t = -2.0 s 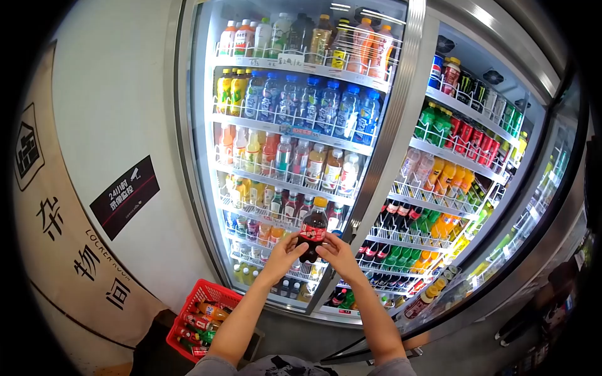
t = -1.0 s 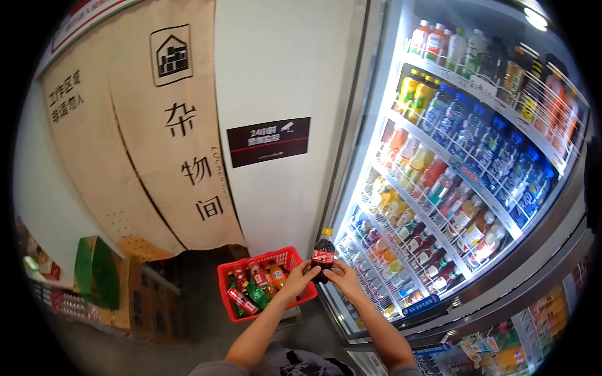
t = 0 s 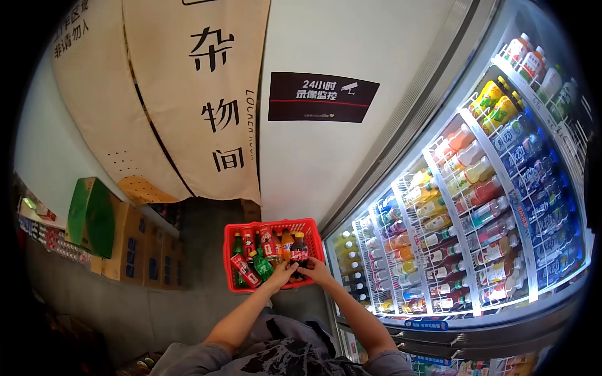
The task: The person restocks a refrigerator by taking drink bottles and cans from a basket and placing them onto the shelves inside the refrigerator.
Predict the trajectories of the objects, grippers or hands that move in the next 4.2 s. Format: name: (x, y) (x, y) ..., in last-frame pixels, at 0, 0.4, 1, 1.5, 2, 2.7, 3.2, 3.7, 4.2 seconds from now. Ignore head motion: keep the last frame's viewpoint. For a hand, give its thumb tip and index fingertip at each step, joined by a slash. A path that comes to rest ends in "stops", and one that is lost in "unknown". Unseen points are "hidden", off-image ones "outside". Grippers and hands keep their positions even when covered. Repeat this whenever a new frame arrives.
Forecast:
small cola bottle with yellow cap: (298, 254) (290, 247) (283, 243) stops
left hand: (298, 262)/(297, 261) (289, 256)/(289, 255) (287, 259)/(280, 251) (283, 246)/(277, 237) (321, 230)/(324, 223) (417, 325)/(423, 316) (440, 358)/(447, 352) (436, 343)/(440, 342) (416, 354)/(421, 354)
right hand: (299, 269)/(304, 260) (293, 259)/(294, 253) (287, 250)/(291, 243) (297, 235)/(301, 233) (347, 241)/(345, 234) (440, 346)/(442, 336) (450, 363)/(447, 359) (448, 344)/(435, 351) (446, 346)/(437, 350)

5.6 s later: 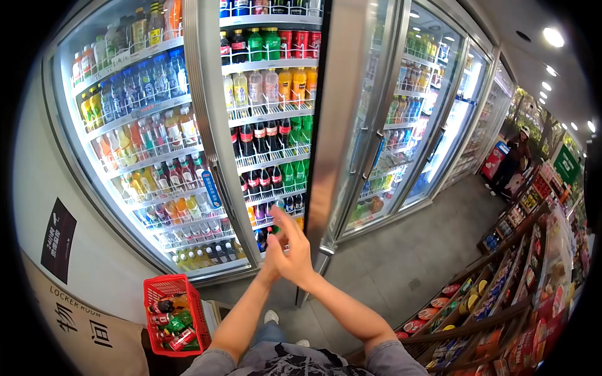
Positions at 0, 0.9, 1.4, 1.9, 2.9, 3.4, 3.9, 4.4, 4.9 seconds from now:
small cola bottle with yellow cap: (225, 49) (225, 49) (225, 49) (225, 49) (232, 38) (250, 48) (291, 74) (314, 121) (245, 155)
left hand: (282, 230)/(298, 233) (271, 156)/(280, 150) (254, 78)/(248, 71) (236, 56)/(223, 48) (239, 56)/(220, 48) (255, 59)/(245, 57) (283, 83)/(284, 80) (304, 132)/(306, 126) (239, 172)/(241, 164)
right hand: (274, 237)/(279, 211) (314, 163)/(312, 156) (279, 88)/(275, 86) (253, 45)/(249, 44) (230, 40)/(240, 27) (260, 49)/(260, 44) (291, 84)/(299, 75) (315, 133)/(321, 121) (250, 169)/(250, 156)

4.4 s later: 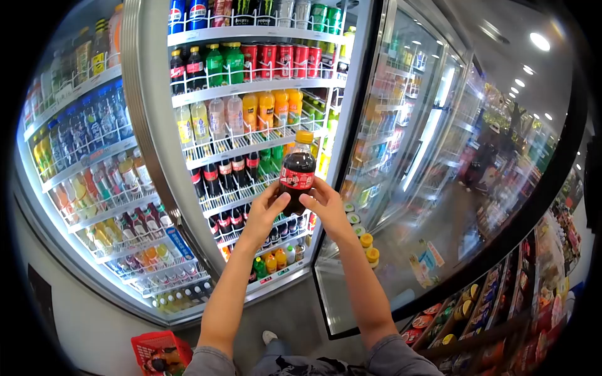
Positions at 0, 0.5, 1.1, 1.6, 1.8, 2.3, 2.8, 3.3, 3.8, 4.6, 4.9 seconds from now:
small cola bottle with yellow cap: (297, 176) (214, 231) (152, 266) (135, 276) (128, 285) (119, 340) (145, 359) (167, 362) (169, 366) stops
left hand: (286, 195)/(286, 181) (210, 256)/(211, 239) (156, 288)/(151, 271) (137, 294)/(133, 279) (130, 300)/(125, 286) (125, 348)/(121, 344) (149, 360)/(148, 362) (171, 361)/(171, 367) (169, 361)/(173, 370) (171, 370)/(173, 371) (150, 372)/(150, 372)
right hand: (301, 197)/(305, 174) (223, 253)/(220, 229) (162, 283)/(158, 262) (141, 289)/(138, 273) (135, 296)/(130, 283) (124, 342)/(118, 337) (150, 358)/(146, 357) (170, 359)/(162, 358) (170, 361)/(160, 361) (170, 363)/(160, 359) (153, 350)/(151, 348)

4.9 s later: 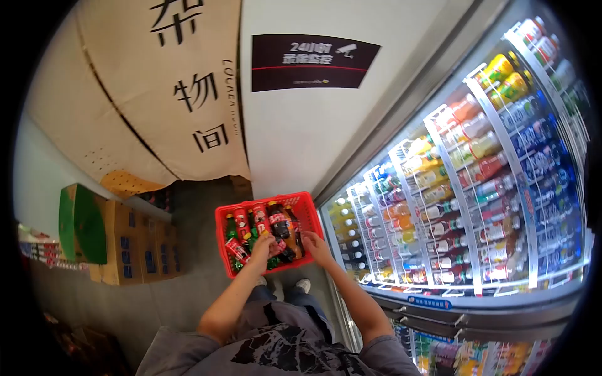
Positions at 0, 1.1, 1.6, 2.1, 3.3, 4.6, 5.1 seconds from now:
glass refrigerator door with metal frame: (466, 357) (466, 357) (466, 357) (493, 355) (463, 369) hidden hidden
left hand: (273, 239)/(273, 239) (407, 344)/(409, 342) (442, 350)/(448, 344) (438, 336)/(442, 333) (405, 375)/(416, 365) outside outside
right hand: (304, 242)/(304, 234) (426, 351)/(429, 342) (444, 362)/(446, 353) (453, 340)/(440, 338) outside outside outside

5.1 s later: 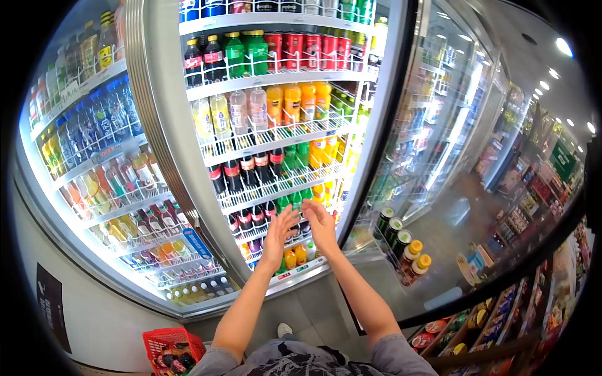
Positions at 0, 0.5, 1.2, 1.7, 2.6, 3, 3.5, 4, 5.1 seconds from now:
clear pale pink soda water bottle with yellow cap: (258, 109) (258, 109) (258, 107) (261, 106) (293, 145) (320, 201) (271, 264) (196, 280) (142, 258)
left hand: (273, 215)/(291, 206) (240, 129)/(246, 125) (252, 113)/(249, 102) (254, 117)/(250, 107) (283, 155)/(289, 145) (312, 219)/(316, 200) (272, 287)/(266, 260) (205, 299)/(196, 275) (153, 277)/(149, 261)
right hand: (308, 211)/(305, 202) (284, 134)/(282, 131) (260, 103)/(267, 94) (256, 113)/(265, 100) (294, 175)/(302, 155) (324, 238)/(330, 210) (285, 300)/(285, 265) (219, 310)/(214, 276) (155, 281)/(155, 257)

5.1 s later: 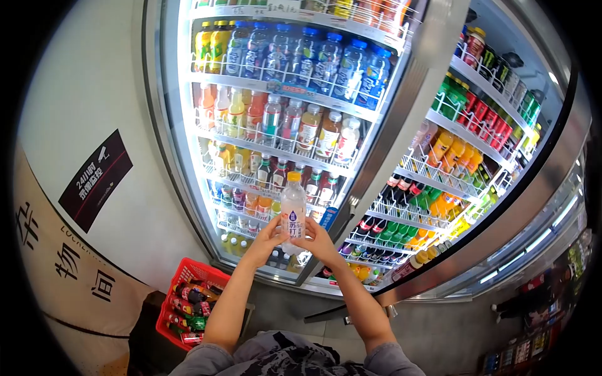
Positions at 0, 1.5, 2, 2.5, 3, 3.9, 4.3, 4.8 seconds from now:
clear pale pink soda water bottle with yellow cap: (293, 214) (205, 284) stops
left hand: (288, 235)/(286, 216) (204, 286)/(200, 284) (208, 286)/(205, 285) (209, 284)/(210, 284) (209, 284)/(212, 280) (208, 246)/(211, 240) (275, 231)/(279, 223) (333, 250)/(338, 244)
right hand: (292, 241)/(298, 218) (207, 282)/(202, 273) (208, 284)/(204, 272) (220, 290)/(205, 276) (221, 289)/(213, 284) (241, 237)/(237, 233) (322, 227)/(318, 220) (370, 226)/(370, 221)

